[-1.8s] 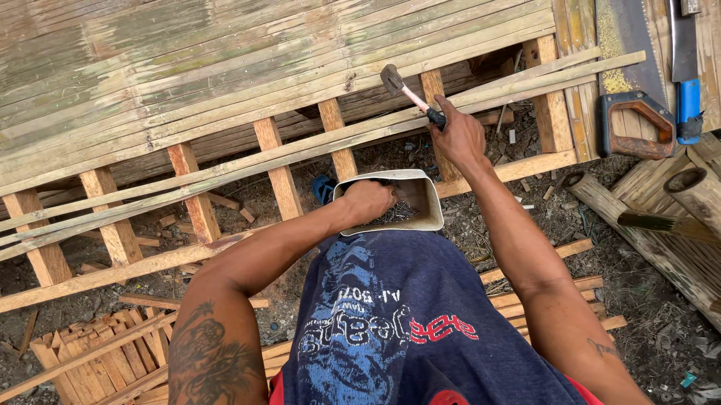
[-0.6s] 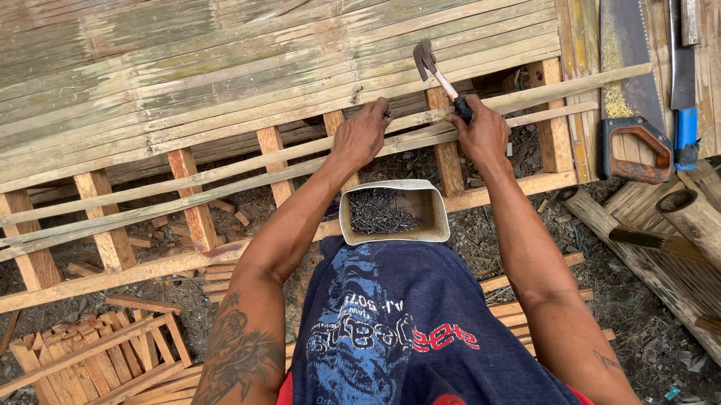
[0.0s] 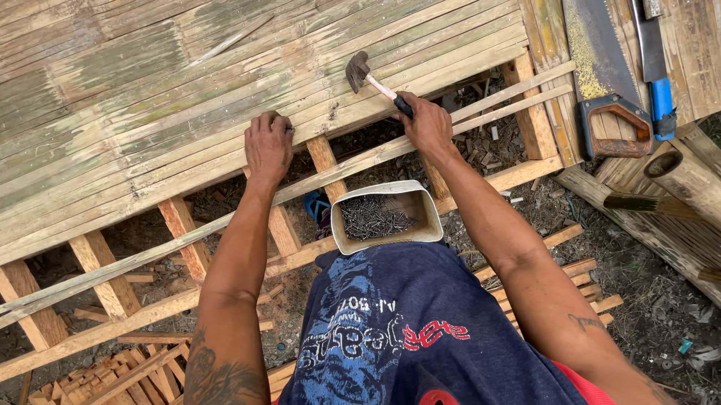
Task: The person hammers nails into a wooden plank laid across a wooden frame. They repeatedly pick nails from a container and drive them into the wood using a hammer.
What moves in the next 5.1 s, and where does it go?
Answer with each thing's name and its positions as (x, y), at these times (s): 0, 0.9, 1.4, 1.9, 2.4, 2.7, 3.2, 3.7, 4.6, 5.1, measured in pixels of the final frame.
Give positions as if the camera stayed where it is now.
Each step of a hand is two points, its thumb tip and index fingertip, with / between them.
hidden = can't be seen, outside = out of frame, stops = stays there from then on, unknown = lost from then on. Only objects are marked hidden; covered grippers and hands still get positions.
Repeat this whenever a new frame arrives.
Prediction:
claw hammer: (381, 88) (492, 58) (517, 107) (536, 103) (526, 83) (533, 78) (537, 99) (466, 104) (429, 134) (431, 115)
long bamboo slat: (250, 152) (303, 129) (313, 132) (320, 129) (317, 129) (315, 125) (293, 145) (247, 174) (247, 174) (247, 166)
small metal nail: hidden (452, 87) (492, 70) (501, 65) (503, 61) hidden hidden hidden hidden hidden
small metal nail: hidden hidden hidden hidden hidden hidden hidden hidden (389, 113) (395, 97)
left hand: (294, 132)/(290, 125) (443, 93)/(446, 81) (494, 69)/(494, 62) (500, 66)/(502, 58) (498, 65)/(500, 57) (485, 57)/(504, 37) (419, 102)/(435, 84) (407, 216)/(413, 215) (385, 114)/(394, 106) (394, 100)/(394, 96)
right hand: (395, 117)/(401, 95) (473, 78)/(476, 82) (509, 119)/(505, 128) (524, 121)/(524, 120) (517, 112)/(513, 120) (522, 114)/(517, 123) (529, 95)/(533, 88) (468, 132)/(465, 141) (432, 157)/(437, 165) (434, 140)/(435, 146)

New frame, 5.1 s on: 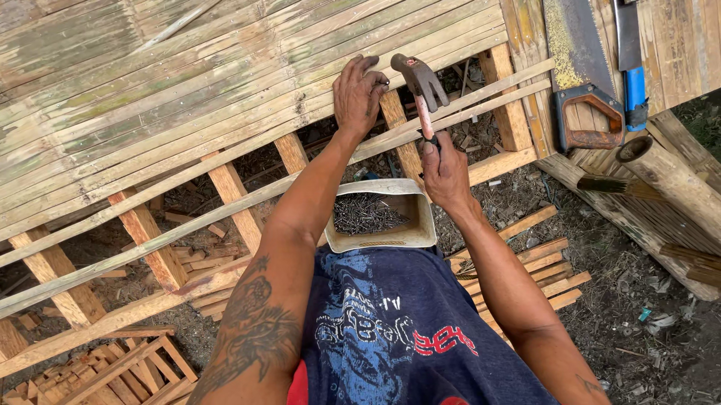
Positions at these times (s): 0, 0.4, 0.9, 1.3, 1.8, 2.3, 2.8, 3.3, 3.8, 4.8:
claw hammer: (424, 113) (457, 98) (418, 93) (433, 100) (396, 122) (332, 166) (311, 165) (267, 170) (268, 165) (276, 201)
long bamboo slat: (216, 160) (219, 161) (215, 160) (219, 165) (208, 191) (208, 191) (208, 191) (227, 174) (233, 174) (248, 173)
small metal nail: hidden hidden hidden hidden hidden hidden (235, 174) (243, 161) (236, 163) hidden
left hand: (383, 88)/(383, 84) (371, 104)/(369, 66) (367, 108)/(365, 73) (368, 107)/(363, 70) (371, 216)/(375, 212) (325, 252)/(330, 242) (237, 177)/(230, 163) (247, 164)/(241, 160) (233, 163)/(232, 158) (184, 177)/(213, 176)
right hand: (425, 142)/(425, 147) (448, 126)/(443, 131) (428, 128)/(431, 137) (436, 127)/(438, 127) (404, 149)/(409, 153) (345, 188)/(358, 192) (325, 189)/(335, 184) (283, 184)/(293, 180) (285, 183)/(296, 179) (256, 204)/(262, 193)

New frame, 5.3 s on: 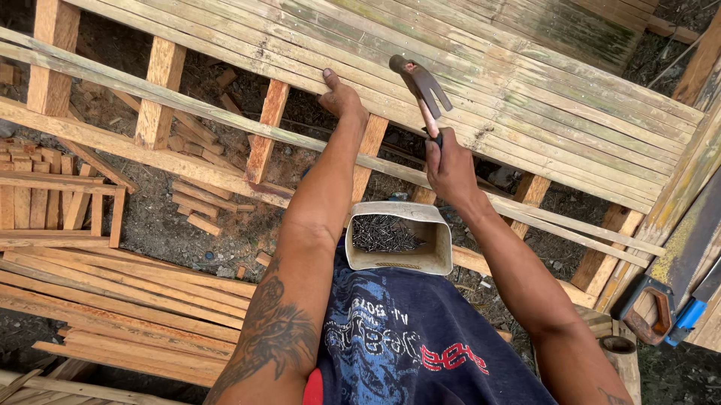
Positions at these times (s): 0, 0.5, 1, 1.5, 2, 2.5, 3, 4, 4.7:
claw hammer: (427, 113) (440, 128) (445, 138) (488, 154) (501, 152) (502, 139) (504, 120) (450, 139) (397, 119)
long bamboo slat: (381, 113) (419, 102) stops
small metal nail: hidden hidden hidden (462, 160) (461, 105) (464, 103) hidden hidden hidden
left hand: (325, 68)/(334, 85) (397, 127)/(394, 135) (386, 219)/(380, 220) (457, 169)/(463, 155) (458, 102)/(464, 98) (464, 105)/(465, 95) (432, 104)/(446, 96) (400, 217)/(395, 219) (361, 131)/(368, 122)
right hand: (430, 130)/(435, 125) (442, 157)/(451, 160) (445, 165)/(450, 170) (485, 176)/(485, 183) (499, 173)/(497, 182) (499, 156)/(502, 162) (504, 146)/(506, 153) (452, 164)/(458, 171) (402, 144)/(415, 149)

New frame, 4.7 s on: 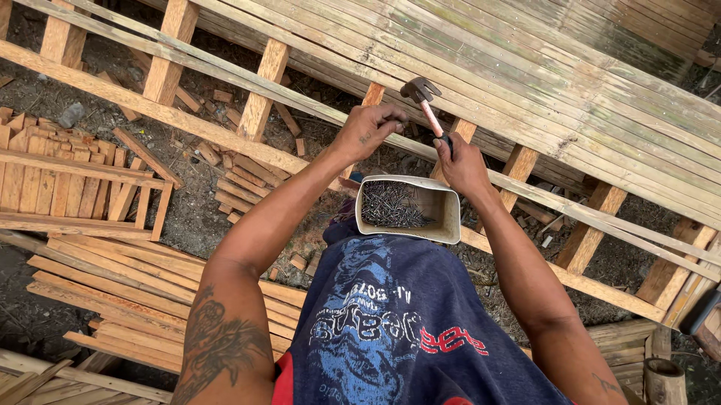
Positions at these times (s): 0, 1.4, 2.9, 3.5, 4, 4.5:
claw hammer: (431, 117) (409, 115) (387, 78) (355, 77) (355, 69) (343, 52)
long bamboo slat: (467, 116) (446, 119) (450, 100) stops
left hand: (399, 125)/(406, 117) (319, 34)/(328, 65) (354, 108)/(357, 113) (366, 178)/(361, 181) (358, 174)/(365, 170) (281, 41)/(281, 32)
right hand: (435, 141)/(445, 147) (420, 122)/(438, 125) (392, 100)/(404, 103) (365, 100)/(381, 101) (364, 91)/(380, 96) (352, 73)/(368, 82)

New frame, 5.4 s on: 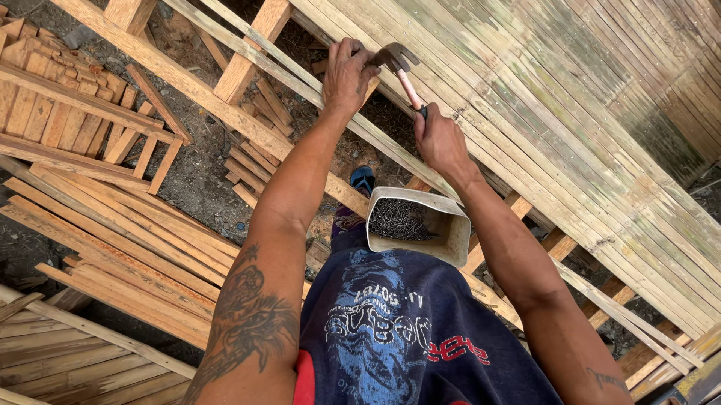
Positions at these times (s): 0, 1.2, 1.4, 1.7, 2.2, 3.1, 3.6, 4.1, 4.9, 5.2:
claw hammer: (407, 85) (407, 89) (419, 80) (463, 160) (546, 265) (583, 260) (607, 256) (628, 295) (618, 322) (627, 337)
long bamboo slat: (454, 195) (454, 195) (454, 195) (454, 195) (454, 195) (454, 195) (504, 198) (517, 201) (552, 229) (566, 236)
small metal nail: hidden hidden hidden hidden hidden (532, 344) (581, 278) (598, 283) (615, 293) (626, 301)
left hand: (376, 67)/(371, 60) (361, 42)/(346, 46) (359, 42)/(345, 47) (421, 232)/(445, 183) (475, 289)/(490, 295) (527, 342)/(528, 337) (577, 281)/(580, 275) (594, 283)/(600, 281) (614, 293)/(618, 292) (624, 300)/(627, 299)
right hand: (423, 111)/(428, 119) (418, 113)/(428, 115) (424, 120)/(437, 126) (457, 186)/(470, 190) (523, 288)/(531, 291) (576, 281)/(582, 280) (588, 275)/(612, 271) (603, 298)/(605, 302) (607, 328)/(598, 322) (613, 344)/(607, 340)

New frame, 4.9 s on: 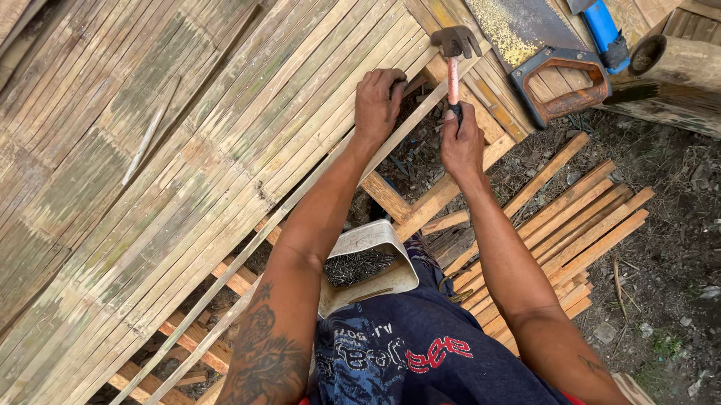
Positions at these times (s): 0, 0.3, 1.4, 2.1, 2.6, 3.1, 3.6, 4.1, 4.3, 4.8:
claw hammer: (453, 79) (464, 87) (450, 106) (458, 73) (390, 168) (373, 185) (376, 173) (357, 163) (369, 152) (377, 156)
long bamboo slat: (270, 224) (268, 224) (263, 229) (218, 306) (218, 306) (218, 306) (222, 275) (224, 273) stops
small metal nail: (403, 81) (423, 56) hidden hidden hidden hidden hidden hidden hidden hidden
small metal nail: hidden hidden hidden hidden hidden (335, 214) (330, 143) (327, 142) hidden hidden
left hand: (403, 83)/(403, 75) (420, 62)/(420, 53) (393, 74)/(407, 34) (383, 283)/(388, 282) (381, 285)/(385, 276) (331, 223)/(335, 208) (333, 147)/(330, 141) (331, 149)/(327, 138) (330, 166)/(302, 131) (328, 168)/(304, 133)
right hand: (450, 108)/(449, 108) (463, 124)/(463, 121) (457, 117)/(455, 119) (455, 113)/(456, 118) (401, 192)/(411, 191) (390, 208)/(395, 205) (392, 202)/(393, 198) (383, 181)/(391, 183) (390, 177)/(397, 178) (384, 187)/(387, 178)

